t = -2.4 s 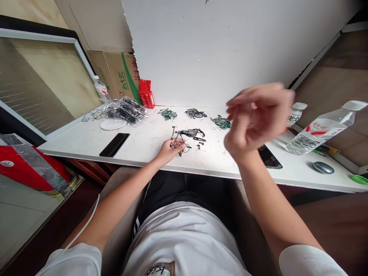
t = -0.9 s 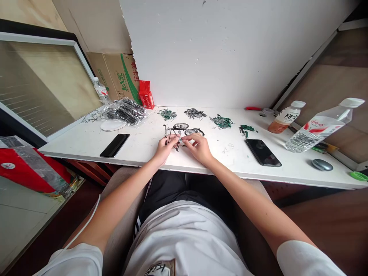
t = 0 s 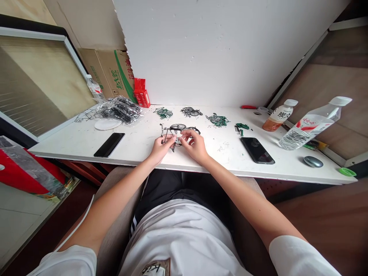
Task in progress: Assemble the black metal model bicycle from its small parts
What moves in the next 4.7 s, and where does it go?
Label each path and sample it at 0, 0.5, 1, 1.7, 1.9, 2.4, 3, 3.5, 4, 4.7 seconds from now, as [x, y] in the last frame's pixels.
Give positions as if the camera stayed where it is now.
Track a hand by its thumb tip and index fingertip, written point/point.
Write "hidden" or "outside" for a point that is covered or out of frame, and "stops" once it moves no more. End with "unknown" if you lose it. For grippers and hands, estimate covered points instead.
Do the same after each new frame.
right hand: [179, 138]/[179, 136] [179, 140]/[177, 140] [181, 142]/[174, 139] [178, 142]/[173, 137] [179, 141]/[175, 138] [178, 140]/[177, 139] [180, 140]/[177, 139] [197, 134]/[191, 128] [193, 137]/[190, 140] [191, 128]/[189, 124]

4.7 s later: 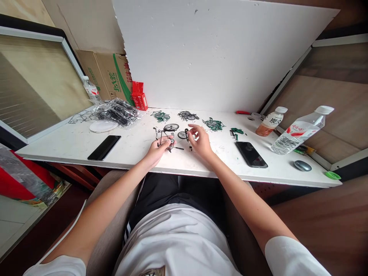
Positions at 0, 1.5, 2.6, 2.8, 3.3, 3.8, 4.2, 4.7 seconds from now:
small black chain guard: [187, 135] [172, 147] stops
left hand: [172, 140]/[172, 138] [173, 142]/[173, 139] [173, 144]/[173, 139] [173, 144]/[173, 139] [172, 144]/[172, 140] [176, 149]/[173, 140] [176, 148]/[173, 141] [175, 146]/[172, 140]
right hand: [188, 132]/[186, 128] [176, 142]/[174, 140] [175, 143]/[175, 143] [174, 142]/[175, 143] [174, 142]/[175, 143] [175, 142]/[175, 142] [174, 143]/[175, 143] [181, 134]/[180, 136]

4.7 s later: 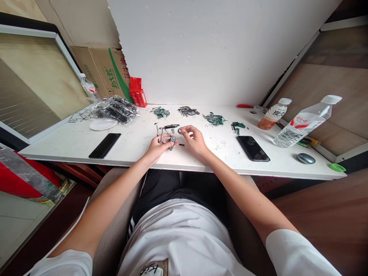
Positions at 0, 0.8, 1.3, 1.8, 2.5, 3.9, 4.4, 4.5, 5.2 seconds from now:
black model bicycle frame with front wheel: [166, 134] [153, 129] [146, 128] [155, 130] [146, 128] [145, 127] [145, 125] [147, 126] [169, 137]
small black chain guard: [172, 142] [161, 135] [153, 133] [161, 138] [154, 134] [153, 132] [153, 130] [155, 131] [172, 146]
tiny model bicycle pedal: hidden [173, 131] [173, 131] [173, 131] [173, 131] hidden hidden [166, 131] [174, 143]
left hand: [175, 142]/[172, 136] [163, 135]/[161, 130] [155, 132]/[152, 128] [164, 138]/[161, 132] [156, 133]/[152, 129] [156, 131]/[151, 127] [156, 130]/[151, 124] [157, 131]/[154, 126] [176, 147]/[175, 140]
right hand: [181, 130]/[180, 132] [195, 135]/[192, 135] [200, 130]/[196, 130] [196, 132]/[193, 133] [189, 135]/[186, 134] [161, 135]/[162, 136] [164, 133]/[164, 134] [165, 132]/[166, 133] [176, 141]/[175, 144]

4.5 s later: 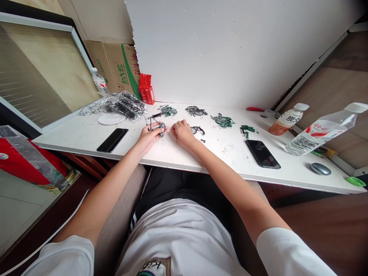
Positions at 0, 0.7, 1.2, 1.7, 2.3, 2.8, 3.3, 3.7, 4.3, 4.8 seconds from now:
black model bicycle frame with front wheel: [155, 123] [177, 136] [175, 136] [175, 136] [174, 136] [174, 136] [174, 136] [175, 136] [175, 136] [172, 134]
small black chain guard: [162, 129] [179, 145] [179, 145] [178, 145] [178, 143] [178, 143] [179, 143] [179, 143] [179, 143] [177, 139]
tiny model bicycle pedal: [173, 130] [182, 142] hidden hidden hidden hidden hidden hidden hidden hidden
left hand: [165, 129]/[162, 124] [182, 146]/[182, 139] [182, 146]/[182, 138] [181, 145]/[180, 139] [181, 144]/[180, 138] [180, 144]/[179, 138] [181, 145]/[180, 138] [181, 145]/[181, 139] [181, 145]/[182, 139] [179, 141]/[178, 136]
right hand: [172, 131]/[173, 132] [183, 141]/[182, 143] [183, 140]/[182, 143] [181, 142]/[180, 144] [183, 144]/[177, 144] [183, 145]/[178, 145] [184, 144]/[179, 144] [184, 144]/[180, 144] [184, 143]/[181, 144] [184, 143]/[184, 144]

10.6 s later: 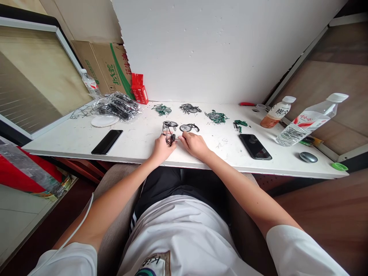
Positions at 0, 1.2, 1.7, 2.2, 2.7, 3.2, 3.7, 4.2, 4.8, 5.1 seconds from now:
small black chain guard: [172, 140] [171, 139] [170, 137] [171, 137] [170, 136] [169, 135] [171, 134] [171, 135] [170, 131] [170, 131]
left hand: [177, 144]/[173, 134] [173, 142]/[171, 133] [172, 140]/[171, 130] [173, 140]/[172, 130] [174, 139]/[172, 129] [173, 138]/[172, 129] [173, 138]/[173, 129] [174, 139]/[174, 130] [174, 135]/[172, 125] [174, 136]/[172, 125]
right hand: [179, 138]/[182, 140] [178, 141]/[179, 141] [177, 136]/[177, 145] [178, 140]/[178, 141] [178, 138]/[177, 143] [177, 131]/[177, 144] [178, 140]/[180, 141] [177, 137]/[178, 146] [177, 136]/[178, 142] [179, 137]/[181, 139]

